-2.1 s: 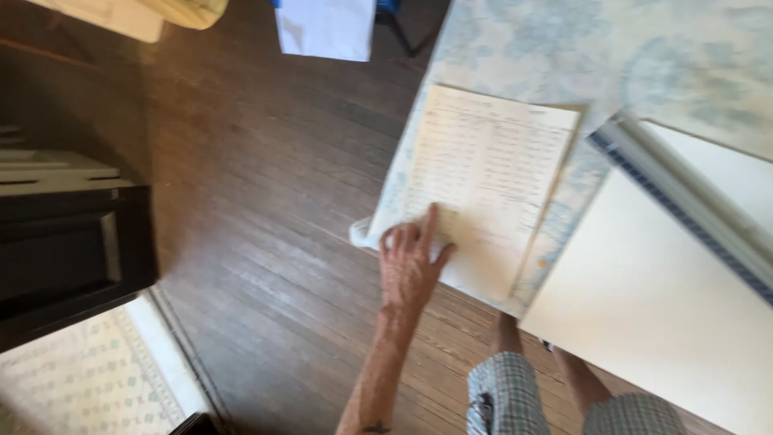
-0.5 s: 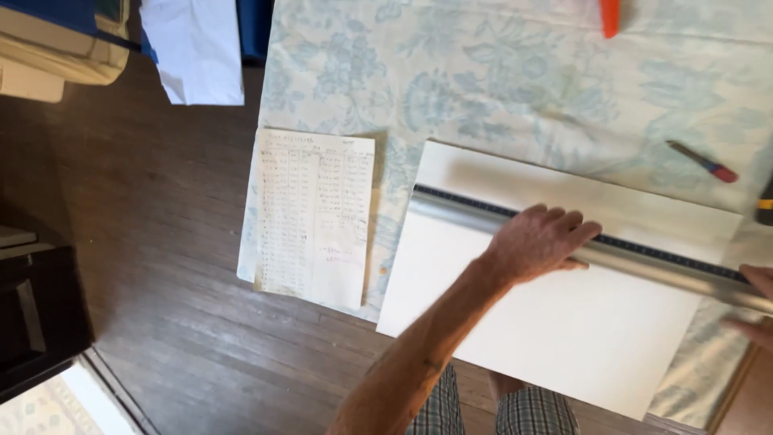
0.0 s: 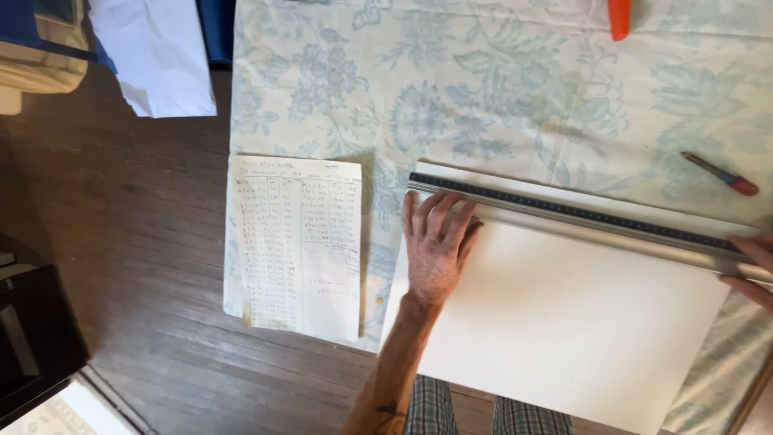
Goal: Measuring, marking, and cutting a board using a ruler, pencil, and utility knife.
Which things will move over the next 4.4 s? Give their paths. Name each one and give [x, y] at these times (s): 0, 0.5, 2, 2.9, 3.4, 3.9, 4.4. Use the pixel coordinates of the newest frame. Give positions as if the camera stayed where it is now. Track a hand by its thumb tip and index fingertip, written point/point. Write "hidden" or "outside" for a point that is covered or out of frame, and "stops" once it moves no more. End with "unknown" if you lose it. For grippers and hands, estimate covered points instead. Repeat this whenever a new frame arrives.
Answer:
long metal ruler: [676, 245] [701, 240] [727, 266] [763, 273] [705, 269] hidden hidden
white rectangular board: [565, 294] [565, 294] [543, 284] [535, 324] [528, 318] [516, 308] [516, 308]
left hand: [479, 223]/[475, 200] [486, 217]/[481, 204] [521, 410]/[518, 397] [425, 295]/[429, 323] [416, 281]/[402, 267] [288, 264]/[237, 255] [245, 229]/[241, 226]

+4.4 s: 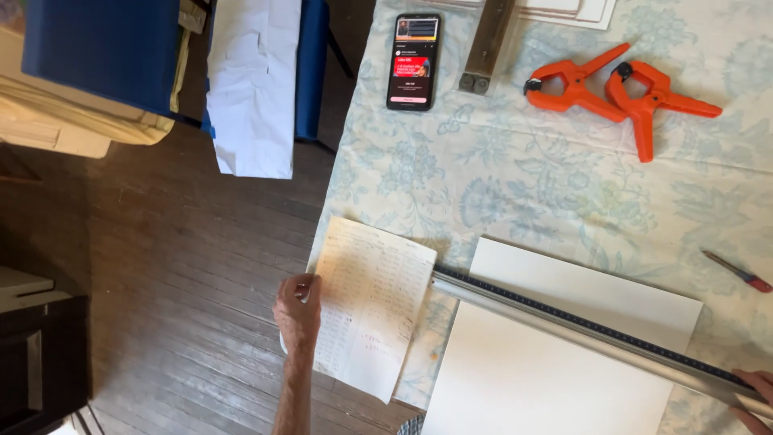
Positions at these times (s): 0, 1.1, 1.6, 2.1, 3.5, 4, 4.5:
long metal ruler: hidden [695, 352] [689, 303] [727, 316] [770, 326] outside outside
handwritten paper sheet: [365, 307] [368, 228] stops
left hand: [317, 278]/[313, 275] [492, 303]/[484, 278] [534, 279]/[519, 253] [531, 279]/[514, 257] [704, 358]/[738, 324] outside outside

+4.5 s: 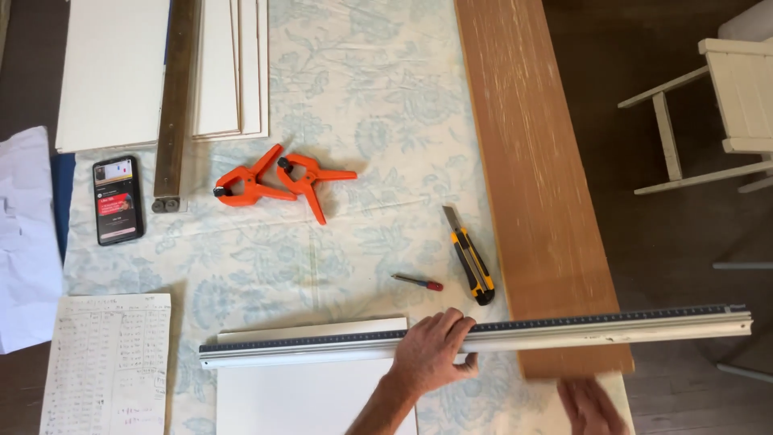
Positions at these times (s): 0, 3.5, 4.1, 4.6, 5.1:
long metal ruler: [483, 337] [425, 314] [439, 315] [351, 327] [413, 320]
long brown wooden plank: [529, 157] [452, 244] stops
left hand: [469, 353]/[469, 322] [292, 349]/[260, 337] [290, 348]/[260, 341] [285, 351]/[259, 339] [291, 350]/[259, 338]
right hand: [578, 390]/[579, 374] [477, 333]/[475, 309] [472, 331]/[470, 306] unknown

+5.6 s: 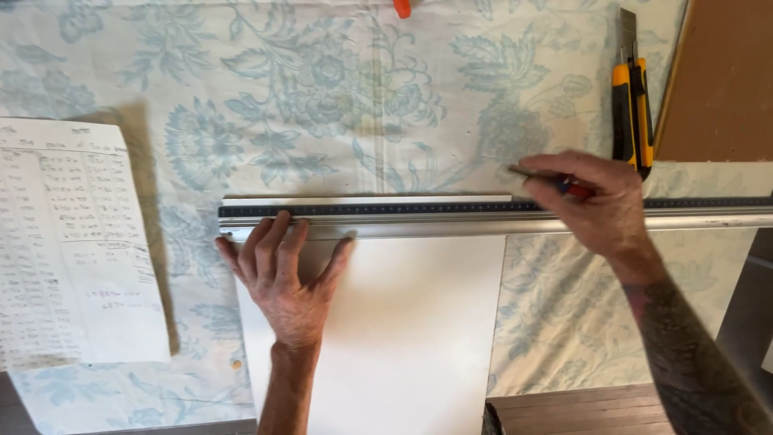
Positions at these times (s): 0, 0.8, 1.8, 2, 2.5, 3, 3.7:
long metal ruler: [598, 215] [596, 213] [591, 213] [592, 213] [599, 216] [527, 219] [584, 255]
white rectangular board: [372, 338] [372, 338] [372, 338] [372, 338] [372, 338] [403, 311] [370, 280]
short pencil with red cap: [553, 181] [545, 193] [534, 202] [535, 202] [579, 185] [574, 234] [550, 274]
left hand: [348, 236]/[306, 228] [350, 233]/[309, 228] [351, 233]/[308, 227] [351, 232]/[309, 226] [349, 244]/[306, 227] outside/[386, 434] [376, 430]/[367, 420]
right hand: [526, 188]/[526, 166] [513, 195]/[518, 188] [499, 205]/[497, 200] [498, 204]/[498, 199] [539, 188]/[523, 183] [535, 240]/[536, 220] [520, 283]/[517, 271]

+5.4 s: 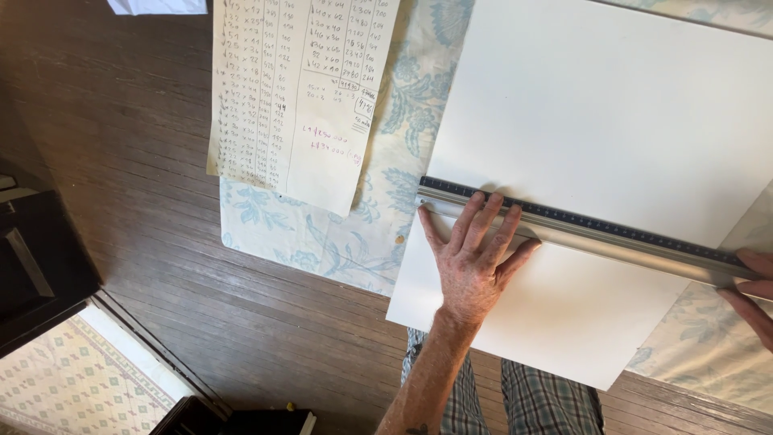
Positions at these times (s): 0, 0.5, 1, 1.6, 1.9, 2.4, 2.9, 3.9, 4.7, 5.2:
long metal ruler: [688, 260] [735, 269] outside outside outside [752, 278] outside outside [772, 286] outside
short pencil with red cap: hidden outside outside outside outside outside outside [763, 263] outside outside
left hand: [539, 236]/[519, 210] [539, 237]/[522, 209] [543, 236]/[533, 208] [540, 236]/[531, 211] [537, 235]/[525, 209] [537, 236]/[521, 209] [541, 235]/[528, 209] [542, 234]/[527, 209] [511, 239]/[500, 197] [483, 297]/[486, 283]

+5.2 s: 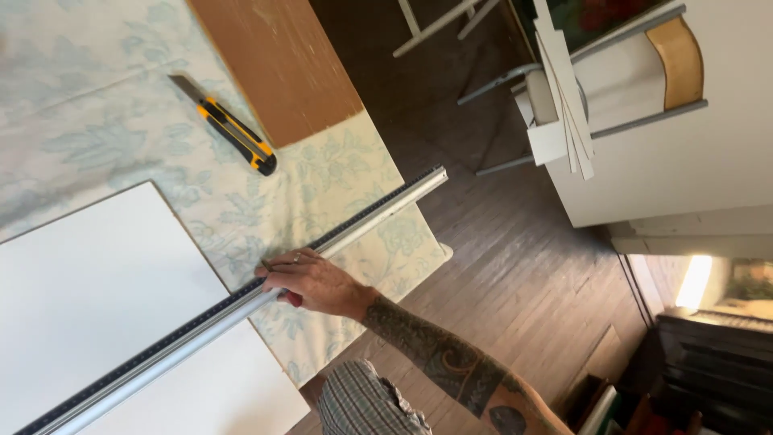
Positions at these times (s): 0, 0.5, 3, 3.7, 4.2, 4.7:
long metal ruler: [272, 284] [268, 284] [229, 380] [294, 336] [253, 365] [171, 433]
white rectangular board: [127, 344] [112, 347] [101, 340] stops
short pencil with red cap: [283, 288] [290, 284] [302, 339] [283, 363] [282, 365] hidden
left hand: [254, 433]/[249, 418] outside outside outside outside outside
right hand: [274, 300]/[266, 287] [282, 296]/[278, 291] [291, 353]/[283, 341] [257, 373]/[267, 367] [264, 372]/[268, 366] unknown

